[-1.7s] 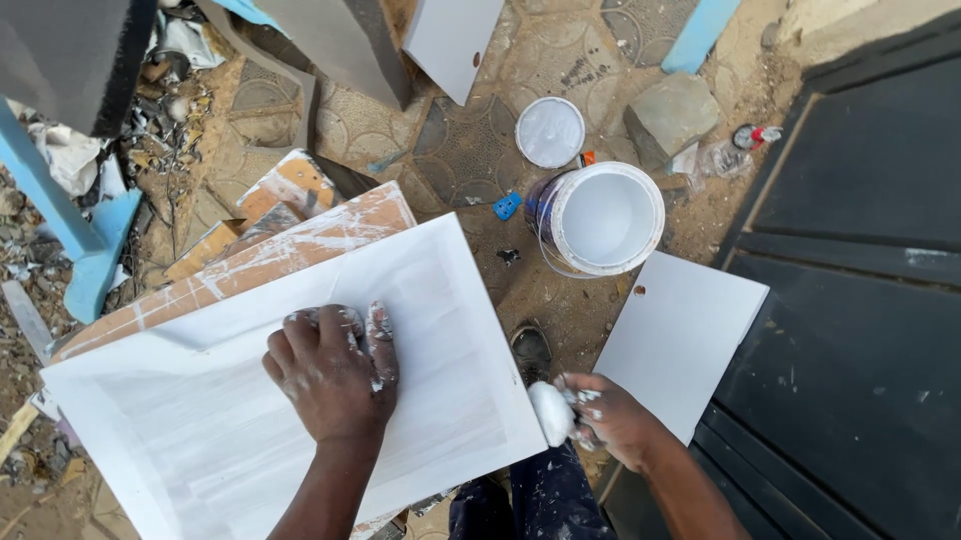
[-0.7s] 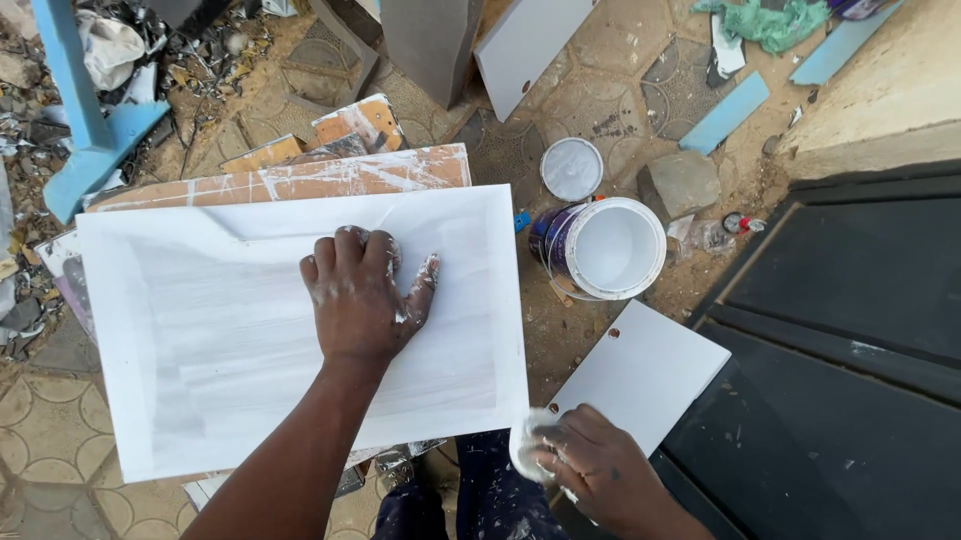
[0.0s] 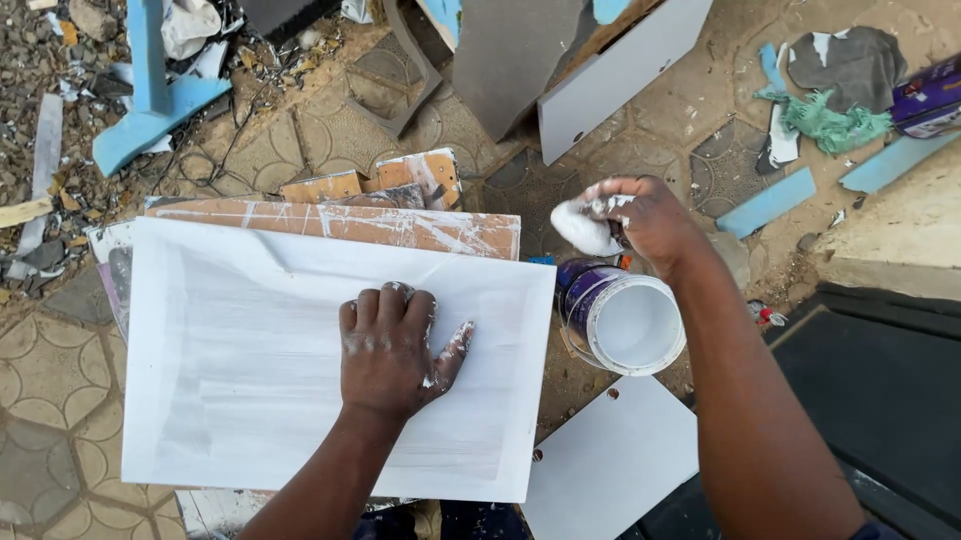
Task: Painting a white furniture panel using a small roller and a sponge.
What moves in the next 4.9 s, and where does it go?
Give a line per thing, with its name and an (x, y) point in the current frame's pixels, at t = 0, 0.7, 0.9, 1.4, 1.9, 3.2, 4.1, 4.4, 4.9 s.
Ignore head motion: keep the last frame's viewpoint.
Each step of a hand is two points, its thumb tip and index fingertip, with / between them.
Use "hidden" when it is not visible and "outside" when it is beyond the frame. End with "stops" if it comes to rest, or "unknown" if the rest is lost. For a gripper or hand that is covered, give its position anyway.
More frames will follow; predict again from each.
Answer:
white painted furniture panel: (333, 363) (333, 366) (330, 363) (334, 367) (330, 371) (409, 348) (389, 355) (404, 349) (302, 340)
paint-soaked white sponge: (583, 228) (553, 364) (531, 523) (557, 379) (577, 304) (432, 378) (375, 190) (378, 165) (648, 405)
left hand: (461, 334)/(425, 316) (463, 332)/(424, 317) (461, 329)/(420, 312) (459, 334)/(419, 316) (465, 342)/(420, 330) (225, 324)/(185, 338) (186, 307)/(179, 337) (177, 305)/(206, 325) (468, 298)/(454, 265)
right hand: (592, 211)/(586, 198) (551, 373)/(563, 364) (544, 514)/(554, 496) (576, 368)/(570, 355) (609, 313)/(593, 313) (457, 394)/(454, 346) (375, 230)/(391, 176) (371, 191)/(404, 151) (611, 414)/(656, 404)

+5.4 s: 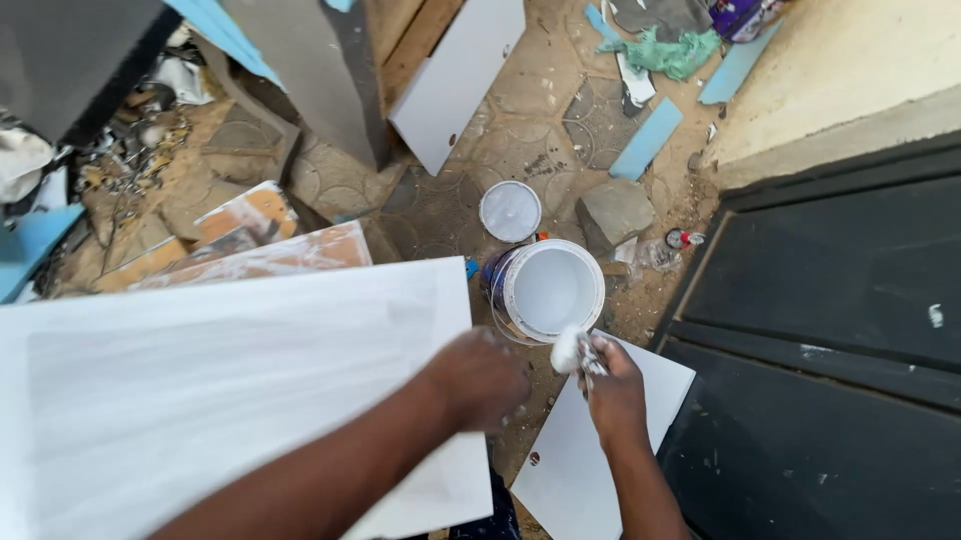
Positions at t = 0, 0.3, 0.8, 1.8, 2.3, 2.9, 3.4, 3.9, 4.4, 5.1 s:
white painted furniture panel: (248, 413) (281, 385) (281, 385) (281, 385) (281, 385) (265, 396) (271, 405) (256, 398) (263, 397) (254, 395)
paint-soaked white sponge: (568, 351) (550, 296) (552, 289) (546, 296) (555, 314) (487, 405) (474, 266) (495, 468) (475, 236) (496, 484)
left hand: (503, 403)/(493, 404) (589, 439)/(587, 397) (602, 453)/(570, 402) (605, 458)/(571, 414) (437, 429)/(435, 435) (382, 340)/(301, 301) (384, 355)/(296, 315) (381, 349)/(295, 309) stops
right hand: (591, 365)/(581, 339) (567, 313)/(565, 294) (555, 287)/(555, 287) (560, 288)/(553, 293) (567, 303)/(548, 303) (511, 413)/(499, 392) (489, 280)/(483, 270) (511, 456)/(502, 456) (500, 222)/(486, 223) (493, 451)/(482, 462)

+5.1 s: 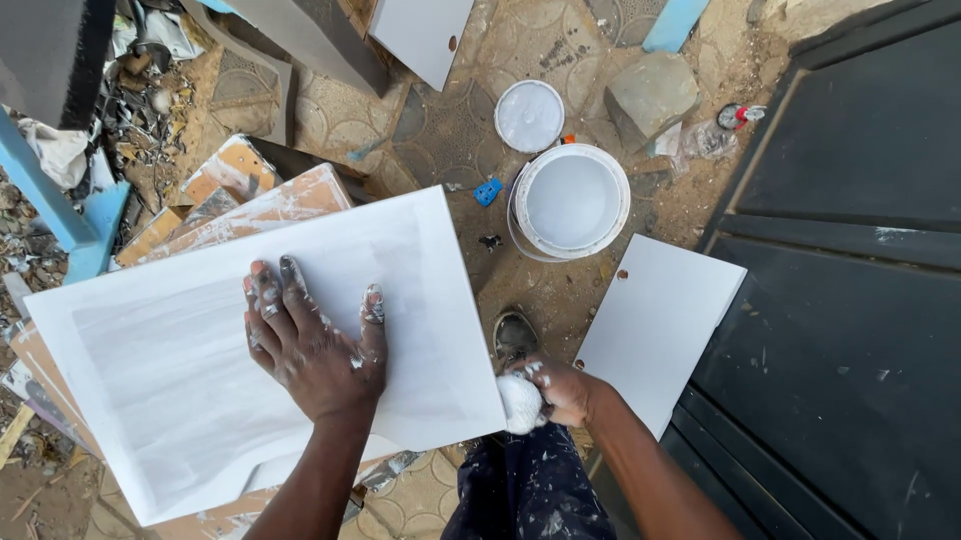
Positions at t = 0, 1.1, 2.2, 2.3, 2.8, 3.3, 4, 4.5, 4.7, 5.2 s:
white painted furniture panel: (273, 353) (261, 366) (264, 373) (263, 372) (289, 371) (312, 345) (334, 363) (321, 371) (324, 391) (340, 420)
paint-soaked white sponge: (518, 403) (439, 156) (478, 346) (484, 387) (573, 441) (450, 425) (359, 343) (345, 351) (345, 364) (343, 396)
left hand: (377, 299)/(286, 267) (378, 300)/(288, 270) (345, 311)/(305, 274) (343, 316)/(307, 277) (397, 452)/(411, 415) (283, 295)/(211, 245) (286, 297)/(221, 250) (277, 316)/(216, 290) (265, 348)/(208, 320) (235, 411)/(179, 412)
right hand: (512, 375)/(503, 385) (471, 156)/(444, 132) (485, 350)/(491, 327) (485, 395)/(486, 374) (597, 443)/(592, 419) (468, 437)/(466, 391) (379, 359)/(378, 324) (365, 365)/(363, 329) (363, 378)/(361, 343) (364, 405)/(352, 370)

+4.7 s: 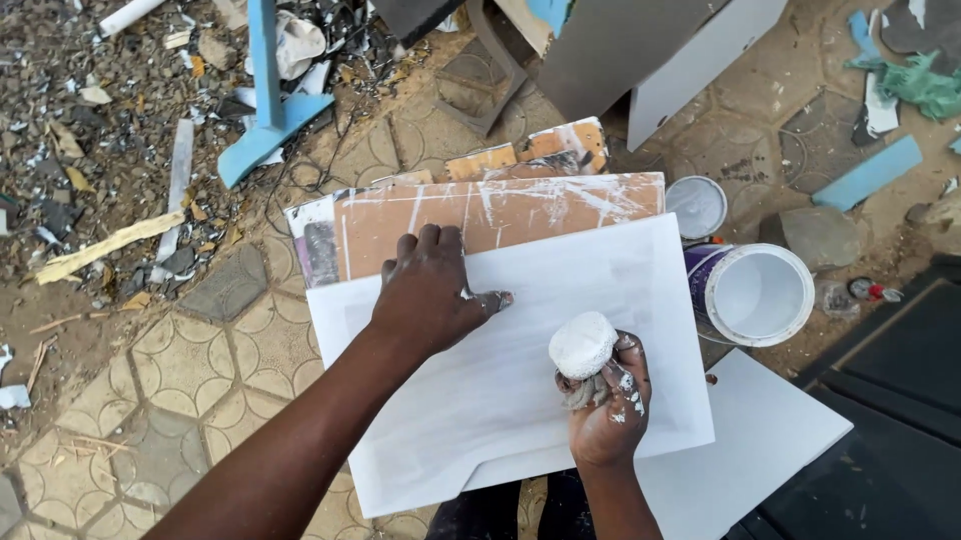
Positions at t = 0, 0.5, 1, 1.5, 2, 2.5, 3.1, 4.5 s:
white painted furniture panel: (514, 363) (508, 397) (509, 393) (498, 399) (549, 267) (447, 293) (494, 301) (578, 258)
paint-soaked white sponge: (583, 347) (554, 376) (554, 372) (565, 372) (702, 339) (721, 224) (713, 210) (704, 425)
left hand: (503, 298)/(451, 248) (426, 343)/(368, 319) (418, 336)/(346, 325) (405, 345)/(378, 347) (438, 344)/(438, 371) (355, 397)/(372, 427) (395, 402)/(408, 428) (646, 261)/(585, 210)
right hand: (607, 368)/(603, 334) (585, 394)/(573, 356) (584, 390)/(572, 356) (599, 387)/(589, 347) (737, 367)/(740, 318) (728, 241)/(721, 238) (716, 224)/(710, 220) (709, 409)/(688, 402)

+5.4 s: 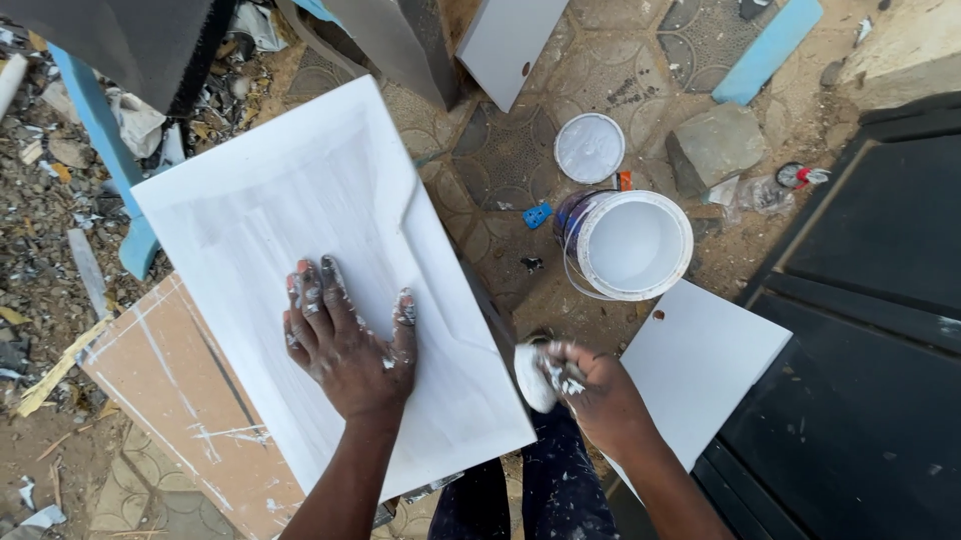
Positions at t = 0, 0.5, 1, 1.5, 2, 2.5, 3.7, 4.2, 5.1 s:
white painted furniture panel: (338, 307) (330, 309) (335, 309) (335, 303) (332, 305) (333, 314) (332, 308) (341, 323) (312, 280)
paint-soaked white sponge: (535, 376) (547, 411) (497, 327) (480, 277) (544, 413) (485, 310) (532, 411) (478, 294) (622, 234)
left hand: (407, 298)/(328, 264) (403, 302)/(321, 270) (412, 299)/(331, 265) (406, 294)/(328, 262) (407, 295)/(329, 264) (404, 296)/(328, 267) (406, 302)/(328, 271) (402, 294)/(331, 257) (659, 366)/(635, 333)
right hand: (544, 368)/(535, 348) (562, 412)/(559, 401) (513, 347)/(503, 344) (500, 262)/(486, 261) (548, 378)/(542, 374) (519, 307)/(476, 281) (554, 409)/(539, 404) (509, 299)/(495, 285) (622, 238)/(625, 231)

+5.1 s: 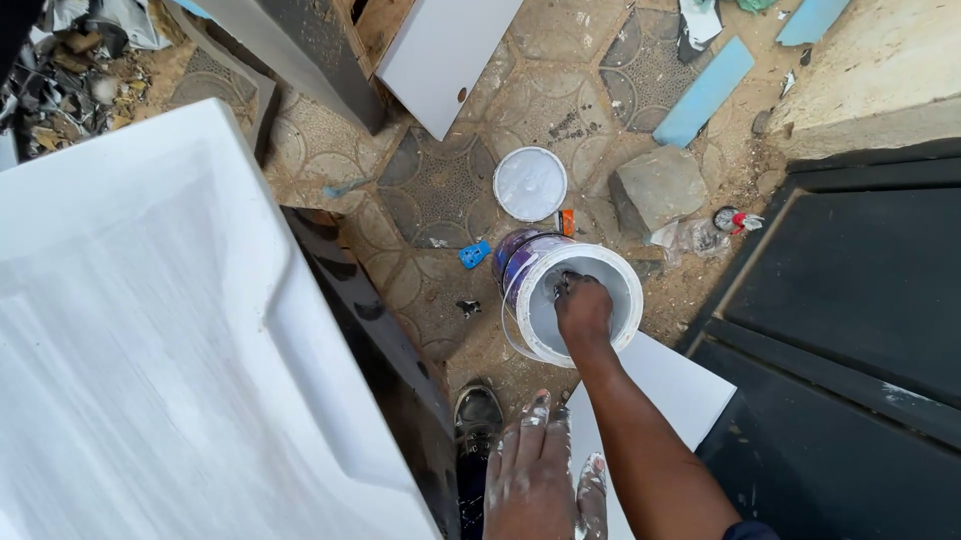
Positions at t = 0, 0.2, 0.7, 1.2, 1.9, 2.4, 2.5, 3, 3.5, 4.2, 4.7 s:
white painted furniture panel: (150, 382) (150, 382) (150, 382) (150, 382) (208, 411) (230, 425) (221, 433) (218, 421) (223, 428) (229, 426) (237, 425)
paint-soaked white sponge: (563, 287) (561, 284) (544, 327) (540, 322) (467, 331) (405, 322) (388, 325) (360, 352) (340, 151) (325, 208) (359, 354)
left hand: (587, 478)/(564, 432) (596, 474)/(572, 434) (594, 476)/(571, 436) (589, 482)/(573, 437) (209, 153)/(138, 134) (156, 320)/(16, 306) (158, 334)/(20, 318) (182, 353)/(32, 332) (191, 362)/(48, 347) stops
right hand: (563, 293)/(567, 283) (562, 288)/(564, 282) (563, 327)/(553, 317) (561, 316)/(552, 310) (491, 344)/(469, 296) (431, 333)/(434, 300) (415, 336)/(420, 304) (376, 339)/(366, 319) (377, 147)/(358, 121) (339, 189)/(306, 197) (365, 334)/(367, 327)

